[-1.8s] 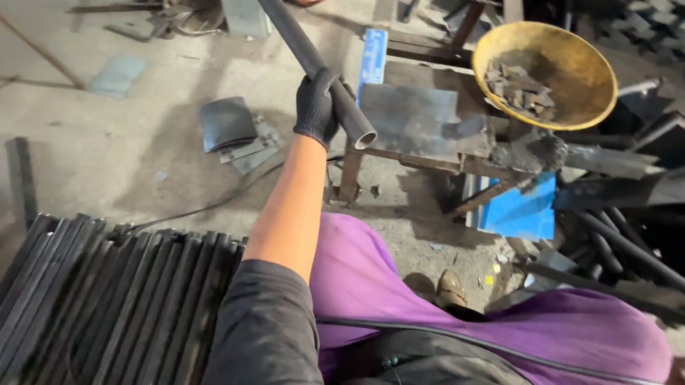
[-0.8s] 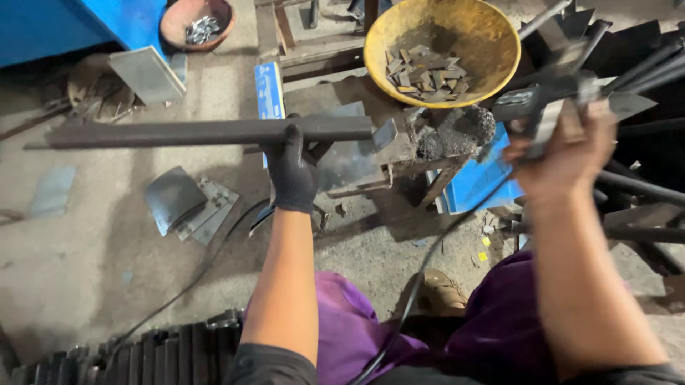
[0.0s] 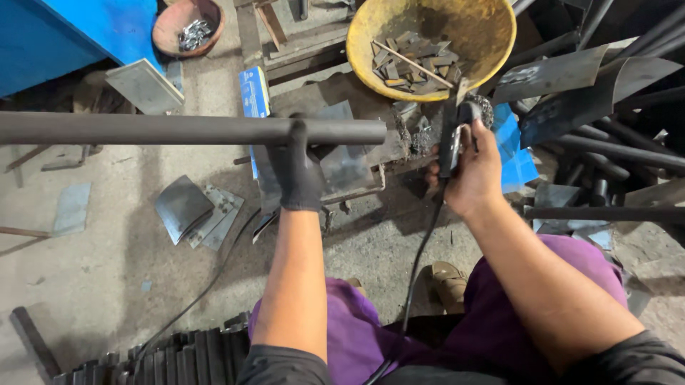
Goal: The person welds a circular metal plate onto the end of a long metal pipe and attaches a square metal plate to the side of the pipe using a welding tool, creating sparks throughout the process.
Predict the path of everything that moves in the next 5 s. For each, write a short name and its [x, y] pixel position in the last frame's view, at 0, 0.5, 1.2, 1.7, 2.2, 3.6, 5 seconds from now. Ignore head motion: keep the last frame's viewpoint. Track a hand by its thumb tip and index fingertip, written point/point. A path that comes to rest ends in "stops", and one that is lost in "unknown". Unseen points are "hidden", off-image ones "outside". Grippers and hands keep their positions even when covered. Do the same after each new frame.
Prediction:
long metal pipe: [187, 129] [256, 83] [227, 130] [215, 133] [214, 142] [212, 136] [223, 137]
welding electrode holder with rod and cable: [457, 134] [507, 107] [466, 132] [439, 136] [425, 141] [456, 136] [449, 140]
left hand: [306, 129]/[288, 116] [303, 128]/[276, 101] [311, 135]/[287, 117] [322, 142]/[291, 118] [332, 145]/[296, 118] [312, 137]/[274, 124] [319, 140]/[280, 126]
right hand: [481, 121]/[450, 130] [505, 122]/[493, 113] [499, 124]/[463, 128] [468, 125]/[435, 135] [462, 126]/[432, 135] [432, 166]/[463, 108] [422, 171]/[454, 118]

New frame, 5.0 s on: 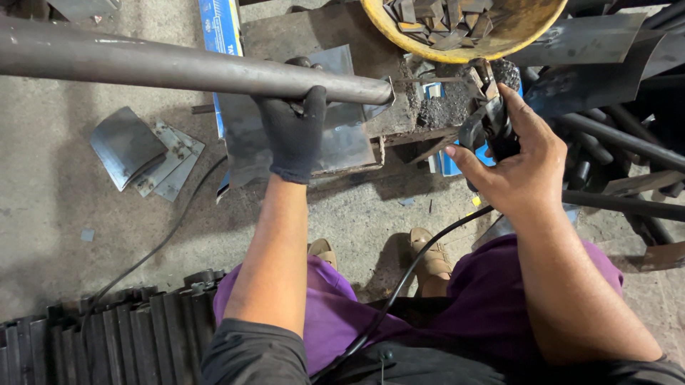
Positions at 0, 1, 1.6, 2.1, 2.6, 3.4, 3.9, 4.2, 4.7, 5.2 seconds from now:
long metal pipe: [193, 70] [197, 67] [199, 68] [198, 67] [196, 65] [195, 61] [204, 64] [210, 64] [210, 66] [206, 59]
welding electrode holder with rod and cable: [490, 115] [472, 128] [472, 130] [465, 131] [477, 124] stops
left hand: [320, 90]/[272, 63] [326, 89]/[284, 66] [328, 90]/[279, 65] [327, 90]/[283, 66] [328, 86]/[279, 64] [326, 83]/[285, 60] [330, 86]/[287, 61] [328, 84]/[284, 63] [327, 85]/[296, 67] [326, 82]/[289, 57]
right hand: [450, 149]/[501, 88] [436, 161]/[478, 99] [436, 163]/[479, 100] [433, 163]/[472, 103] [436, 156]/[488, 100] [434, 158]/[474, 100] [444, 157]/[485, 95] stops

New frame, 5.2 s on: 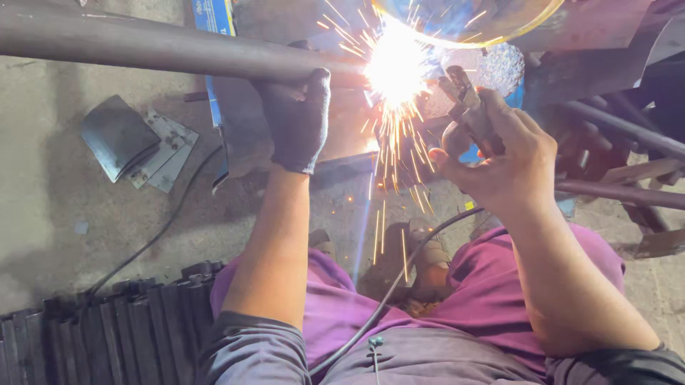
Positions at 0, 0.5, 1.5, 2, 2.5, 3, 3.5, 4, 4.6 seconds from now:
long metal pipe: [198, 51] [191, 49] [196, 56] [200, 51] [214, 55] [217, 55] [219, 52] [218, 51] [225, 50]
welding electrode holder with rod and cable: [471, 115] [479, 108] [513, 101] [473, 127] [424, 177] [410, 174] [410, 169] [413, 164] [408, 181]
left hand: [322, 75]/[284, 49] [319, 71]/[269, 45] [326, 79]/[281, 53] [326, 77]/[284, 58] [291, 65]/[252, 52] [294, 64]/[255, 51] [297, 65]/[252, 45] [298, 63]/[249, 43] [296, 63]/[257, 46]
right hand: [438, 149]/[480, 90] [440, 144]/[487, 81] [500, 106]/[508, 73] [455, 144]/[476, 102] [409, 195]/[425, 151] [393, 193]/[407, 152] [395, 183]/[408, 148] [399, 180]/[413, 145] [399, 203]/[405, 161]

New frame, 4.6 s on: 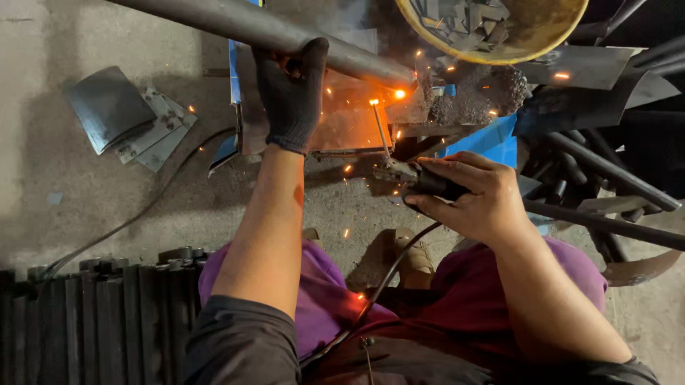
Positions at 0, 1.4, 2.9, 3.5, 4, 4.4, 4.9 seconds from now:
long metal pipe: [252, 26] outside [156, 36] [154, 37] [159, 37] [154, 34] [155, 33]
welding electrode holder with rod and cable: [423, 180] [447, 133] [407, 126] [418, 124] [406, 133] stops
square metal plate with tab: [333, 98] outside [365, 33] [366, 31] stops
left hand: [322, 50]/[283, 27] [372, 28]/outside [311, 59]/[280, 47] [299, 54]/[269, 43] [300, 57]/[269, 41] [297, 52]/[265, 40] [298, 51]/[265, 38]
right hand: [412, 200]/[423, 159] [416, 160]/[457, 115] [381, 154]/[417, 108] [390, 150]/[427, 108] [383, 157]/[419, 110] [378, 161]/[416, 120] [380, 161]/[416, 121]

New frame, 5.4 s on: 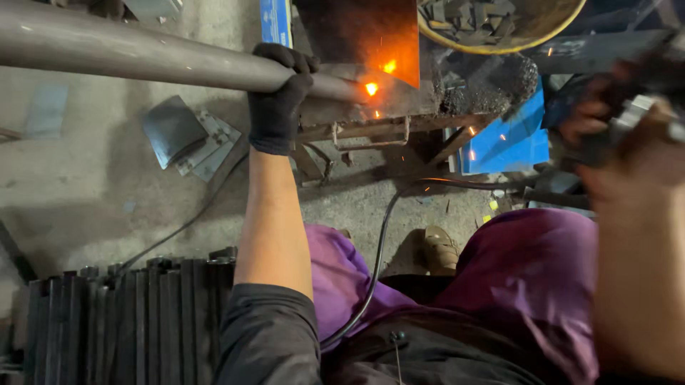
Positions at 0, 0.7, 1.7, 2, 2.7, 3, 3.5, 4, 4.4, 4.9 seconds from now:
long metal pipe: [203, 65] [231, 77] [392, 214] [396, 218] [404, 206] [395, 196] [397, 196] [400, 191] [402, 186] [406, 188]
square metal plate with tab: [364, 32] [428, 46] [384, 188] [386, 186] [391, 183] [389, 182] [392, 184] stops
left hand: [312, 76]/[289, 59] [316, 78]/[291, 73] [394, 211]/[402, 215] [394, 212]/[402, 213] [422, 244]/[407, 222] [418, 242]/[388, 226] [414, 246]/[394, 229] [422, 245]/[394, 221] [416, 214]/[406, 210] [429, 214]/[398, 199]
right hand: [654, 106]/[624, 97] [587, 257]/[589, 242] [528, 219]/[527, 216] [466, 222]/[468, 213] [473, 201]/[475, 197] [486, 216]/[485, 208] [481, 202]/[483, 199] [478, 195]/[480, 192] [485, 196]/[489, 195] [485, 198]/[489, 194]

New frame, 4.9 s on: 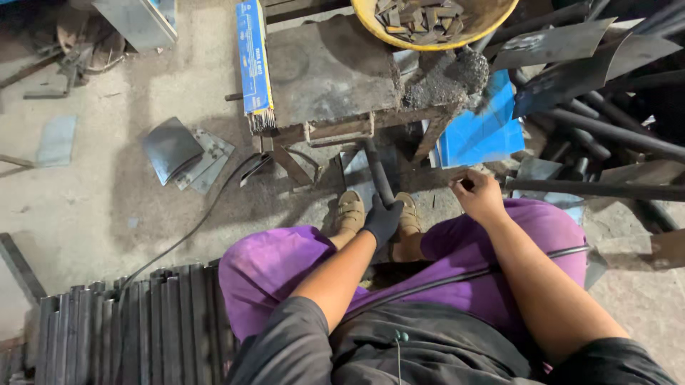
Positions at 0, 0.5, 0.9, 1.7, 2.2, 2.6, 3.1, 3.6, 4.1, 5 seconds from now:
left hand: [402, 202]/[375, 190] [405, 191]/[378, 182] [401, 194]/[378, 181] [397, 193]/[381, 190] [386, 184]/[373, 192] [386, 200]/[380, 201] [384, 198]/[381, 202] [397, 191]/[393, 192] [391, 195]/[387, 198] [408, 264]/[406, 221]
right hand: [452, 181]/[456, 177] [442, 184]/[447, 178] [443, 185]/[446, 178] [445, 189]/[449, 183] [447, 190]/[451, 184] [447, 190]/[451, 183] [447, 196]/[451, 187] stops

